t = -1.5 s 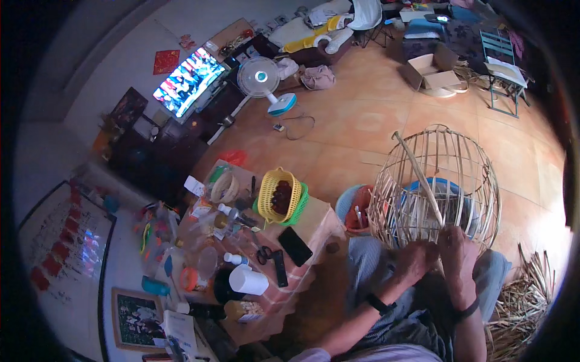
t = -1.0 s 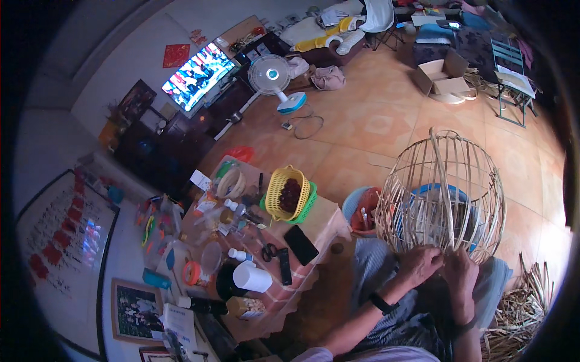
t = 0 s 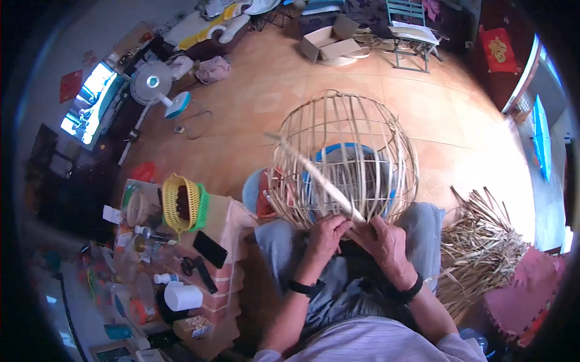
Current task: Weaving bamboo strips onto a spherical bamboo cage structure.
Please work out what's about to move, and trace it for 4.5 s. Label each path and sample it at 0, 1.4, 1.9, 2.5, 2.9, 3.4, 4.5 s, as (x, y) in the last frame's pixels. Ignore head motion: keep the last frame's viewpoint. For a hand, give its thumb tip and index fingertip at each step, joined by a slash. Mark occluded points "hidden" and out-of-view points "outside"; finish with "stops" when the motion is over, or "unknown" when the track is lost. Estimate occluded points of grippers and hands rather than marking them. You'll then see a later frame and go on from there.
flat bamboo weaving strip: (324, 184) (383, 231) (402, 235) (421, 234) (423, 240) (428, 244) (413, 239)
flat bamboo weaving strip: hidden (381, 269) (377, 265) (376, 260) (375, 260) (377, 258) (368, 243)
left hand: (348, 222)/(347, 219) (350, 228)/(348, 224) (346, 231)/(345, 225) (344, 234)/(353, 219) (337, 229)/(346, 218) (350, 227)/(356, 216) (353, 230)/(356, 222)
right hand: (363, 232)/(374, 231) (409, 254)/(408, 263) (447, 240)/(436, 252) (375, 237)/(380, 230) (375, 240)/(380, 236) (380, 240)/(382, 238) (379, 258)/(378, 249)

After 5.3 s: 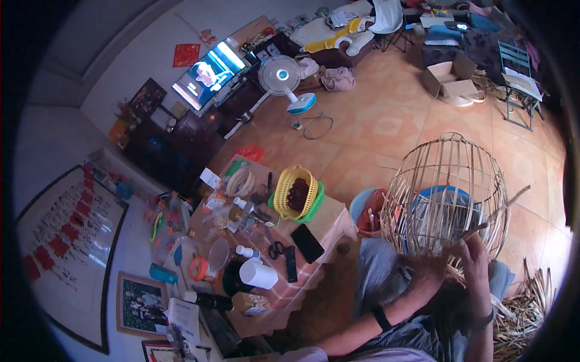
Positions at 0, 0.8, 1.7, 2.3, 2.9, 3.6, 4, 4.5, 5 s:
spherical bamboo cage: (445, 201) (446, 200) (445, 201) (445, 200) (446, 200) (448, 200) (457, 208) stops
flat bamboo weaving strip: hidden (491, 322) (472, 312) (459, 306) (460, 307) (452, 283) (455, 296) (487, 284) (505, 264)
flat bamboo weaving strip: (485, 224) (476, 244) (451, 253) (464, 279) (476, 276) (487, 281) (497, 270) (482, 273) (521, 268)
left hand: (441, 265)/(444, 247) (443, 267)/(444, 260) (448, 263)/(444, 261) (448, 262)/(443, 261) (443, 266)/(444, 260) (442, 276)/(454, 262) (434, 274)/(453, 257) (442, 274)/(451, 262) (442, 269)/(448, 259)
right hand: (461, 241)/(459, 244) (450, 260)/(453, 259) (464, 274)/(470, 270) (477, 276)/(471, 286) (509, 285)/(498, 289) (454, 299)/(459, 296) (456, 317)/(464, 314) (529, 306)/(515, 315) (454, 272)/(455, 266)

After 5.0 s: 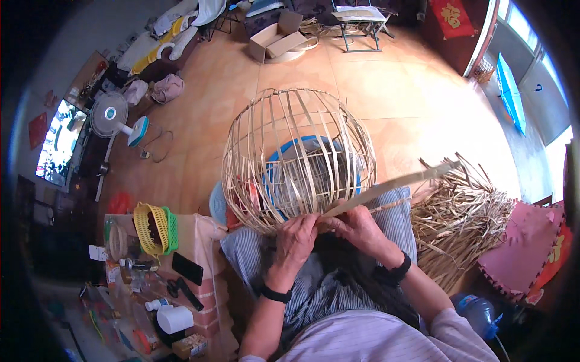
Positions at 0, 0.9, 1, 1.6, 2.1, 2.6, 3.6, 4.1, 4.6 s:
spherical bamboo cage: (299, 160) (283, 159) stops
flat bamboo weaving strip: (385, 187) (359, 160) (361, 157) (351, 145) (308, 145) (312, 142) (320, 139) (333, 152) (319, 171)
flat bamboo weaving strip: (385, 206) (352, 249) (352, 249) (352, 249) (352, 249) (352, 249) (352, 249) (352, 249) hidden
left hand: (317, 224)/(316, 213) (325, 214)/(323, 210) (328, 213)/(326, 210) (326, 215)/(324, 208) (327, 216)/(327, 214) (327, 215)/(326, 216) (335, 216)/(330, 216) (338, 214)/(334, 212) (336, 215)/(333, 209)
right hand: (329, 224)/(327, 216) (340, 203)/(344, 192) (342, 202)/(347, 190) (340, 192)/(343, 178) (336, 198)/(331, 191) (336, 201)/(333, 198) (345, 206)/(349, 202) (350, 214)/(358, 208) (346, 210)/(355, 207)

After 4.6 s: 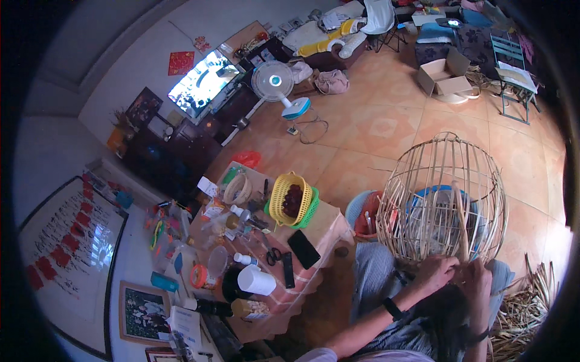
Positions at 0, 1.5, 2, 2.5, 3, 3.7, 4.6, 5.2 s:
spherical bamboo cage: (442, 200) (442, 201) (455, 210) (458, 212) (457, 211) (444, 201) stops
flat bamboo weaving strip: (461, 224) (441, 255) (511, 279) (517, 269) (533, 272) (494, 342) (494, 342) hidden
flat bamboo weaving strip: hidden (458, 292) (516, 285) (528, 268) (524, 285) (486, 271) (489, 305) (488, 323)
left hand: (454, 269)/(455, 264) (450, 268)/(453, 263) (445, 274)/(450, 262) (443, 272)/(456, 261) (442, 270)/(450, 265) (447, 271)/(456, 262) (448, 271)/(453, 265) (444, 275)/(454, 265)
right hand: (462, 269)/(469, 271) (468, 286)/(476, 285) (494, 288)/(497, 293) (478, 277)/(483, 276) (521, 283)/(533, 282) (452, 276)/(460, 270) (453, 275)/(457, 279) (454, 278)/(465, 281)

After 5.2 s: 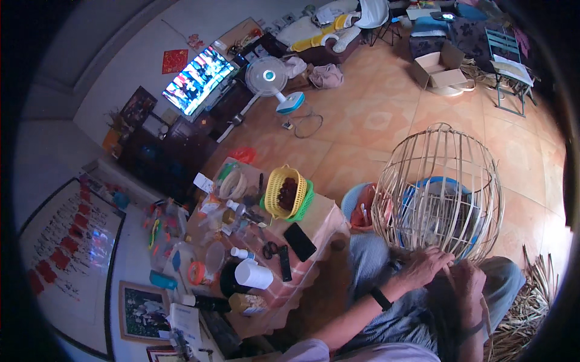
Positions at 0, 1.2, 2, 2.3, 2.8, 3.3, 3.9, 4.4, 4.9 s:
flat bamboo weaving strip: hidden (467, 279) (465, 275) (462, 274) (488, 318) (488, 318) (455, 289) (457, 289) (457, 272)
flat bamboo weaving strip: (486, 312) (474, 261) (497, 230) (490, 231) (463, 237) (460, 261) (461, 278) (464, 270) (466, 255)
left hand: (440, 266)/(450, 256) (445, 265)/(448, 262) (441, 271)/(452, 249) (442, 270)/(450, 250) (441, 268)/(446, 259) (440, 267)/(447, 257) (441, 269)/(448, 258) (443, 271)/(451, 260) (440, 261)/(445, 245)
right hand: (451, 269)/(462, 272) (490, 272)/(495, 265) (476, 239)/(473, 238) (466, 247)/(466, 245) (454, 260)/(464, 238) (460, 263)/(469, 259) (474, 278)/(470, 286) (487, 256)/(480, 260) (496, 239)/(490, 244)

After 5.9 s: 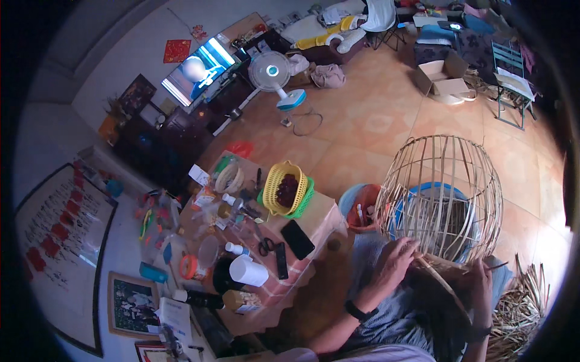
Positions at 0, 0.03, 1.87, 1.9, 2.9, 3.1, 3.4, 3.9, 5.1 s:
flat bamboo weaving strip: (446, 287) (446, 287) (430, 301) (427, 302) (470, 211) (474, 247) hidden hidden (438, 286)
flat bamboo weaving strip: (450, 265) (450, 266) (436, 275) (433, 274) (431, 301) (430, 306) (429, 315) (354, 270) (417, 234)
left hand: (414, 258)/(420, 244) (412, 256)/(419, 242) (416, 261)/(423, 254) (416, 261)/(422, 254) (422, 259)/(422, 252) (422, 260)/(423, 255) (421, 263)/(425, 249) (419, 264)/(425, 256) (431, 247)/(426, 250)
right hand: (480, 259)/(470, 265) (479, 262)/(468, 268) (440, 282)/(442, 276) (436, 284)/(437, 279) (427, 238)/(428, 231) (428, 250)/(431, 242) (430, 254)/(431, 249) (432, 257)/(434, 247) (447, 271)/(455, 273)

